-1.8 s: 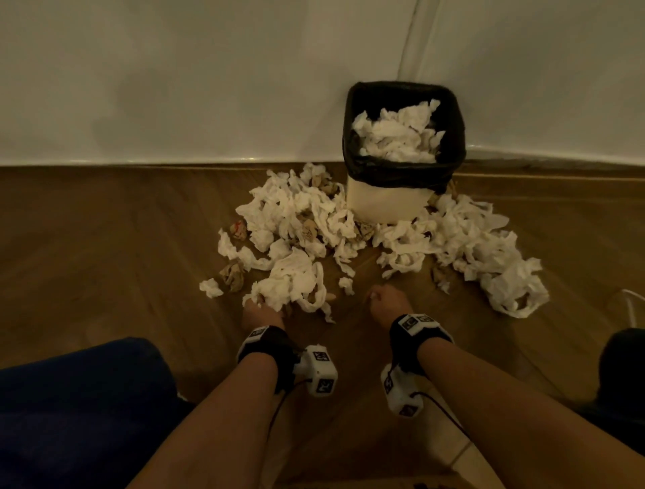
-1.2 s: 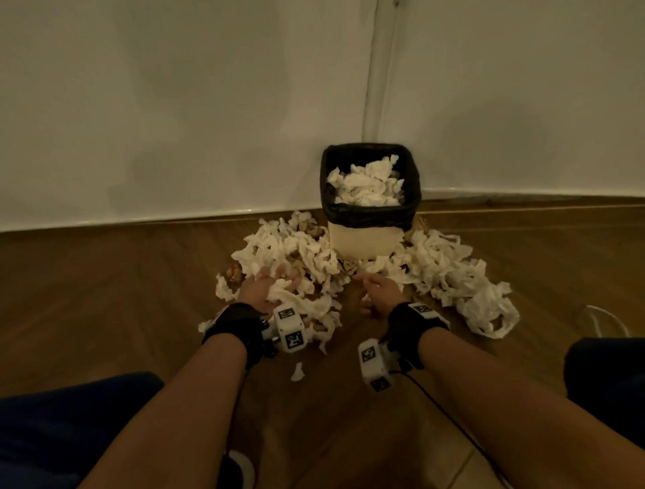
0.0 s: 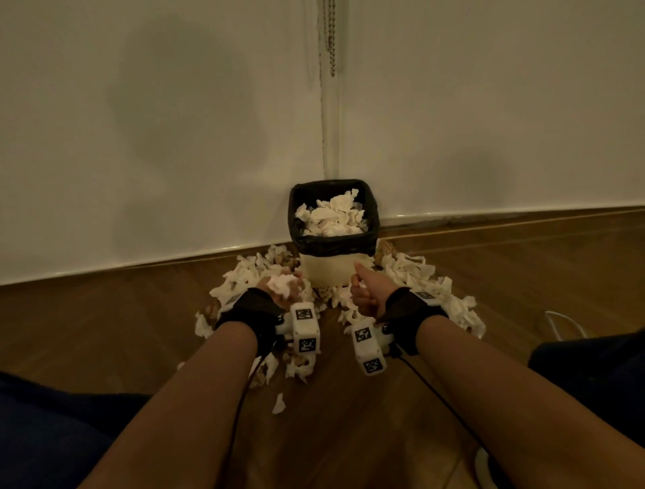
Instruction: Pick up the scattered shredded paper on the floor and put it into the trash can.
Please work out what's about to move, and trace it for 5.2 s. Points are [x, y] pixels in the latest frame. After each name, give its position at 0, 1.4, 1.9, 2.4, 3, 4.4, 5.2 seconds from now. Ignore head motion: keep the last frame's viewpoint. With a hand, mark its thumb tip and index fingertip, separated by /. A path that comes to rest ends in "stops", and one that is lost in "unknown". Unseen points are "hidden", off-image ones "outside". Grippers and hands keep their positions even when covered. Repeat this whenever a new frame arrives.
crumpled white paper wad: [281, 286] [327, 215] hidden hidden hidden hidden hidden
bunch of white and brown paper shreds: [300, 363] [300, 363] [300, 363] [300, 363] [301, 357] [349, 368] [392, 353]
left hand: [288, 275]/[299, 275] [321, 226]/[329, 227] [321, 225]/[320, 225] [258, 224]/[266, 217] [247, 359]/[250, 355] [264, 368]/[268, 371] [319, 367]/[319, 348]
right hand: [356, 262]/[353, 282] [330, 230]/[331, 224] [318, 231]/[322, 222] [306, 220]/[302, 226] [294, 351]/[291, 349] [345, 345]/[339, 354] [384, 350]/[383, 350]

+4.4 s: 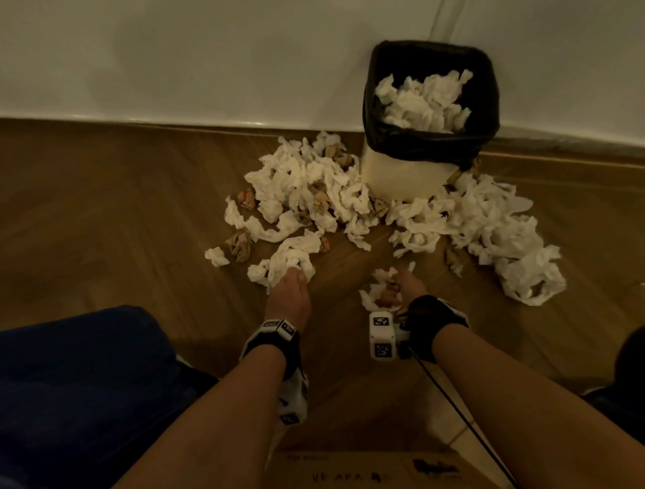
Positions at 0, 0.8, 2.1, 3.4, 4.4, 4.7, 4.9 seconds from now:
bunch of white and brown paper shreds: [385, 290] [444, 288] [511, 258] [486, 62] hidden hidden hidden
torn white tissue piece: hidden [383, 283] [449, 267] [426, 54] hidden hidden hidden
left hand: [300, 276]/[304, 279] [362, 287]/[364, 267] [425, 241]/[421, 289] [415, 48]/[431, 38] [434, 110]/[411, 94] [422, 110]/[418, 107] [399, 59]/[421, 64]
right hand: [395, 270]/[386, 279] [442, 286]/[446, 288] [521, 234]/[541, 263] [496, 56]/[478, 67] [416, 104]/[438, 81] [433, 123]/[430, 117] [481, 73]/[465, 76]

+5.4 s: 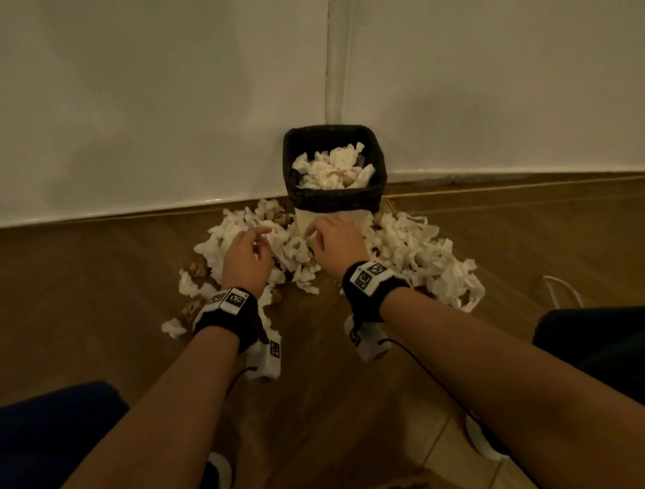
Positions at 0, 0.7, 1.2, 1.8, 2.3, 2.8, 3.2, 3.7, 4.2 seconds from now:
white and brown paper clump: [234, 330] [234, 330] [231, 328] [237, 333] [242, 337] [215, 324] [220, 320] [251, 262] [298, 172]
small white paper shred: hidden [307, 272] [307, 272] [309, 287] [329, 311] hidden hidden hidden [364, 181]
twisted white tissue clump: [254, 304] [254, 304] [254, 304] [257, 308] [260, 312] [265, 330] stops
left hand: [261, 242]/[269, 230] [250, 333]/[249, 327] [275, 344]/[269, 317] unknown
right hand: [315, 235]/[308, 234] [316, 331]/[315, 316] [306, 311]/[287, 287] [312, 301]/[310, 295] [323, 315]/[324, 310] [329, 299]/[327, 315] [330, 306]/[324, 320] [344, 234]/[342, 257] [365, 166]/[350, 160]

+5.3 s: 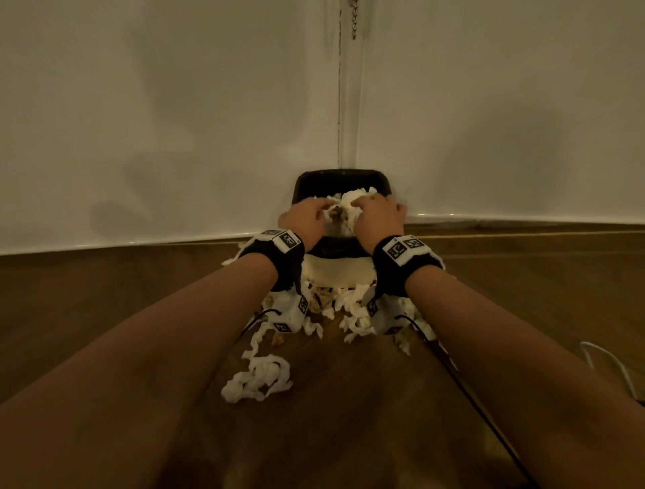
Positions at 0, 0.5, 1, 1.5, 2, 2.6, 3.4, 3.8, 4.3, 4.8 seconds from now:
twisted white tissue clump: [258, 378] [258, 378] [256, 378] [249, 382] [240, 377] [239, 369] [276, 240] [330, 193] [353, 209] [341, 229]
left hand: [318, 210]/[333, 200] [253, 272]/[265, 261] [287, 388]/[284, 366] [276, 382]/[267, 374] [248, 390]/[257, 383] [237, 367]/[240, 357] [272, 229]/[275, 235] [332, 196]/[331, 188] [354, 195]/[343, 206] [291, 202]/[299, 194]
right hand: [362, 218]/[352, 202] [293, 263]/[287, 264] [318, 327]/[312, 326] [283, 351]/[267, 341] [292, 358]/[289, 355] [303, 342]/[307, 342] [360, 237]/[367, 264] [387, 217]/[383, 203] [379, 209]/[375, 219] [375, 208]/[368, 203]

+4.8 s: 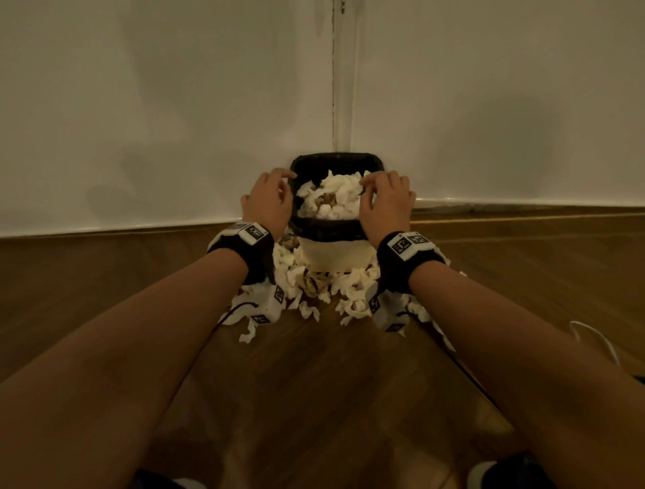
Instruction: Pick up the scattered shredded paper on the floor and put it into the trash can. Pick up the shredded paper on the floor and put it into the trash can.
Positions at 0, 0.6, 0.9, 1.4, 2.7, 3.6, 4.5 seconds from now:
twisted white paper strip: [248, 331] [248, 331] [248, 331] [266, 322] [269, 321] [263, 321] [269, 196]
bunch of white tissue shreds: hidden [294, 276] [294, 276] [294, 276] [325, 339] [332, 346] [364, 173]
left hand: [285, 184]/[293, 176] [257, 311]/[266, 303] [257, 335]/[271, 316] [273, 339]/[266, 332] [279, 324]/[267, 316] [265, 326]/[264, 320] [263, 195]/[265, 182]
right hand: [369, 189]/[362, 185] [309, 296]/[303, 296] [322, 331]/[305, 314] [305, 314]/[285, 301] [323, 322]/[326, 328] [329, 329]/[312, 326] [353, 179]/[356, 177]

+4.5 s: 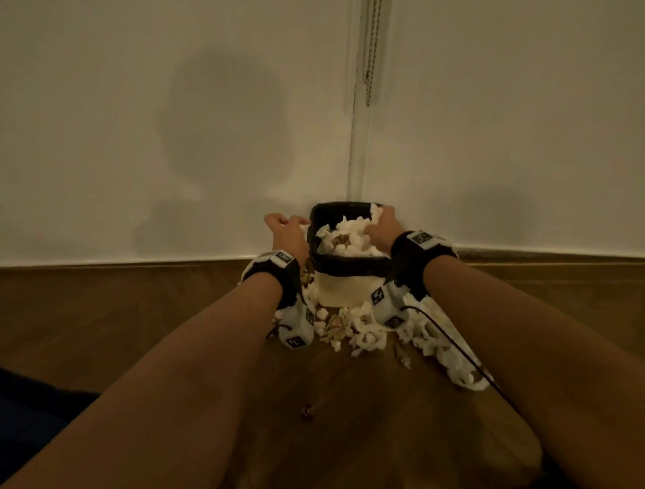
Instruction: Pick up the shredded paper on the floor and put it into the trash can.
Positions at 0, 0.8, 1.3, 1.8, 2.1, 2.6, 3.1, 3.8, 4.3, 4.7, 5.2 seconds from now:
bunch of white tissue shreds: [376, 216] [362, 222] [354, 225] stops
crumpled white tissue scrap: hidden hidden hidden [358, 339] [358, 339] [358, 339] [358, 338] [364, 362] [377, 394] [370, 383] [398, 343]
left hand: [293, 230]/[296, 220] [355, 221]/[350, 220] [339, 224]/[345, 223] [332, 310]/[333, 307] [331, 403]/[324, 383] [319, 399]/[317, 397] [315, 362]/[323, 368] [325, 351]/[322, 347] [325, 385]/[319, 381] [320, 379]/[329, 379] [333, 365]/[332, 353]
right hand: [368, 219]/[370, 218] [372, 218]/[368, 216] [364, 221]/[368, 224] [355, 292]/[358, 299] [375, 324]/[379, 331] [370, 339]/[372, 340] [358, 362]/[354, 340] [367, 343]/[370, 349] [364, 391]/[375, 383] [376, 368]/[374, 364] [393, 329]/[382, 329]

